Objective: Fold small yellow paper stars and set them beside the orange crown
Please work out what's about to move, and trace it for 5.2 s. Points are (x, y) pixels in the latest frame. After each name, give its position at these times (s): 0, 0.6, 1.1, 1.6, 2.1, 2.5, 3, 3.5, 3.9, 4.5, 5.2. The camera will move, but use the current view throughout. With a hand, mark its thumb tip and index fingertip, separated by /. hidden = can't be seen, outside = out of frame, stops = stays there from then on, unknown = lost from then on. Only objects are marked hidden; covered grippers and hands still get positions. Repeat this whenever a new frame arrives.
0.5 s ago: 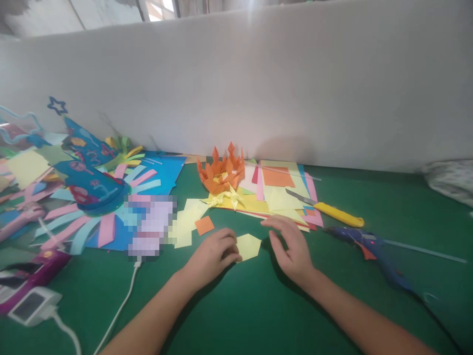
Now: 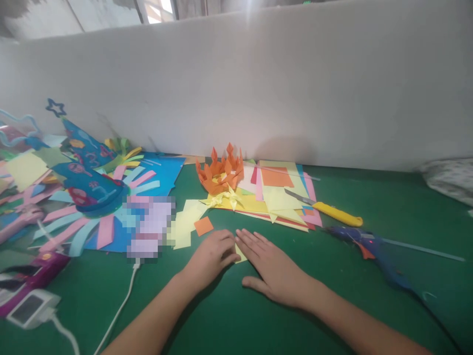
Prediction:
left hand: (241, 255)/(236, 259) (247, 268)/(238, 260) (242, 256)/(239, 262) (238, 252)/(235, 260) (237, 251)/(233, 259) (237, 249)/(230, 259) (237, 249)/(228, 256) (237, 249)/(227, 255) (236, 249)/(234, 248) (233, 249)/(235, 250) (238, 249)/(243, 243)
right hand: (242, 284)/(233, 241) (256, 249)/(253, 250) (250, 258)/(249, 261) (250, 249)/(254, 256) (252, 246)/(255, 254) (254, 248)/(256, 253) (255, 247)/(256, 253) (255, 247)/(256, 253) (253, 246)/(253, 253) (259, 247)/(253, 251) (247, 246)/(239, 236)

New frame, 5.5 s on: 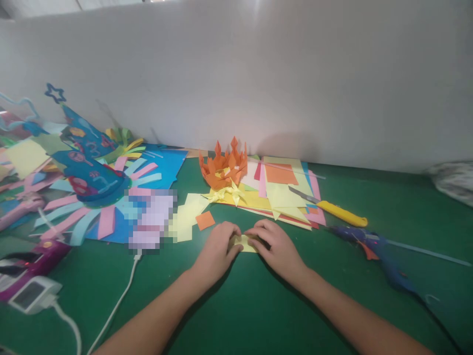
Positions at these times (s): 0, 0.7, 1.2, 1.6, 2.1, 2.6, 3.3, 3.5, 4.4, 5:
small pale yellow folding paper: (245, 244) (244, 246) (243, 246) (242, 246) (242, 246) (243, 246) (242, 245) (240, 245) (236, 246) (236, 246)
left hand: (239, 245)/(242, 239) (241, 244)/(239, 248) (236, 242)/(238, 249) (237, 243)/(236, 252) (236, 242)/(236, 250) (237, 243)/(237, 252) (236, 243)/(237, 249) (232, 242)/(233, 248) stops
right hand: (251, 239)/(245, 237) (249, 246)/(245, 246) (248, 249)/(245, 247) (247, 251)/(246, 250) (248, 251)/(246, 251) (253, 250)/(244, 246) (255, 249)/(247, 247) (256, 249)/(246, 246) (256, 254)/(238, 242) (254, 255)/(239, 244)

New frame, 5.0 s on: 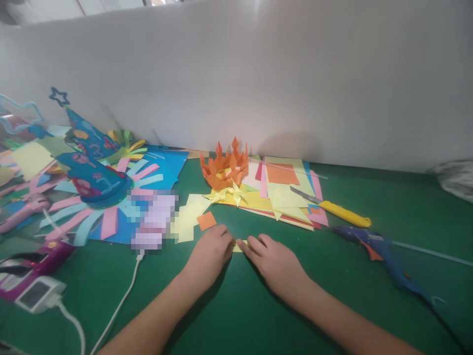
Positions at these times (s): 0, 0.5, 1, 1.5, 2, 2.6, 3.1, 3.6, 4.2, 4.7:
small pale yellow folding paper: (238, 247) (249, 246) (254, 244) (251, 232) (244, 225) (246, 224) (245, 227) stops
left hand: (231, 242)/(233, 250) (241, 248)/(243, 257) (249, 247)/(246, 250) (248, 236)/(249, 239) (248, 215)/(247, 225) (242, 219)/(238, 230) (243, 221)/(237, 231) (243, 221)/(240, 231) (244, 225)/(241, 233) (246, 226)/(241, 233)
right hand: (256, 255)/(241, 244) (260, 245)/(258, 248) (259, 255)/(252, 241) (256, 236)/(251, 228) (245, 217)/(249, 227) (245, 223)/(244, 219) (243, 227)/(243, 224) (243, 229)/(241, 227) (243, 229)/(243, 226) (244, 228)/(245, 223)

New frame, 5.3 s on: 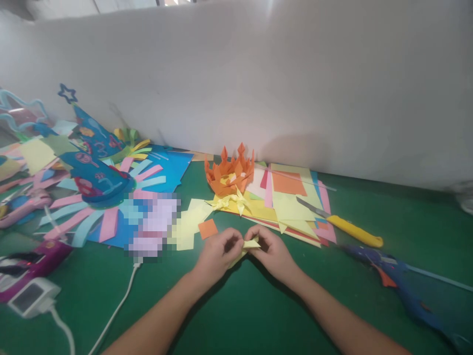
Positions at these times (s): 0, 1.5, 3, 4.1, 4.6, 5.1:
small pale yellow folding paper: (248, 246) (240, 236) (237, 232) (237, 231) (237, 237) (237, 237)
left hand: (241, 242)/(241, 247) (244, 240)/(241, 232) (242, 232)/(241, 232) (241, 230)/(240, 232) (243, 238)/(239, 236) (244, 237)/(240, 237)
right hand: (246, 246)/(248, 242) (248, 239)/(246, 241) (252, 236)/(247, 232) (246, 246)/(237, 240) (246, 242)/(243, 237) (247, 239)/(242, 239)

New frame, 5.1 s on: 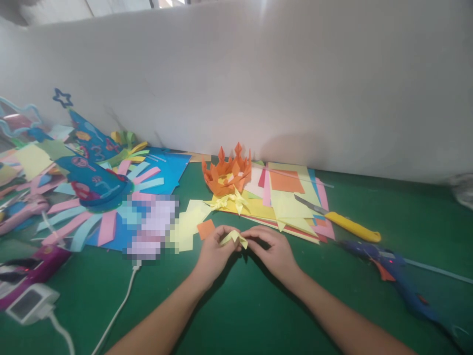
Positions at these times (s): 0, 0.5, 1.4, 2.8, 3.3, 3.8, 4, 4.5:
left hand: (242, 236)/(238, 236) (247, 237)/(243, 239) (250, 242)/(245, 244) (246, 241)/(242, 237) (247, 243)/(243, 242) (246, 243)/(243, 242) (244, 240)/(236, 230) (248, 240)/(237, 230)
right hand: (246, 238)/(240, 238) (246, 237)/(246, 239) (247, 238)/(251, 247) (247, 242)/(242, 233) (249, 240)/(248, 243) (246, 237)/(250, 240) (247, 237)/(250, 235) (247, 238)/(256, 237)

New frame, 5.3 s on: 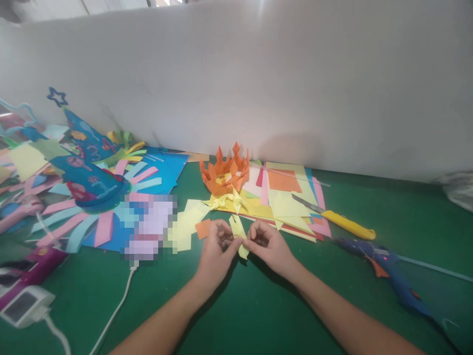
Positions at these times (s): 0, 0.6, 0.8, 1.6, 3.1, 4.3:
left hand: (241, 237)/(229, 233) (240, 235)/(230, 228) (237, 233)/(228, 229) (241, 235)/(239, 235) (241, 233)/(235, 237) (242, 235)/(240, 242)
right hand: (242, 240)/(254, 240) (238, 247)/(249, 237) (239, 244)/(248, 233) (248, 233)/(245, 226) (244, 237)/(243, 235) (244, 238)/(243, 235)

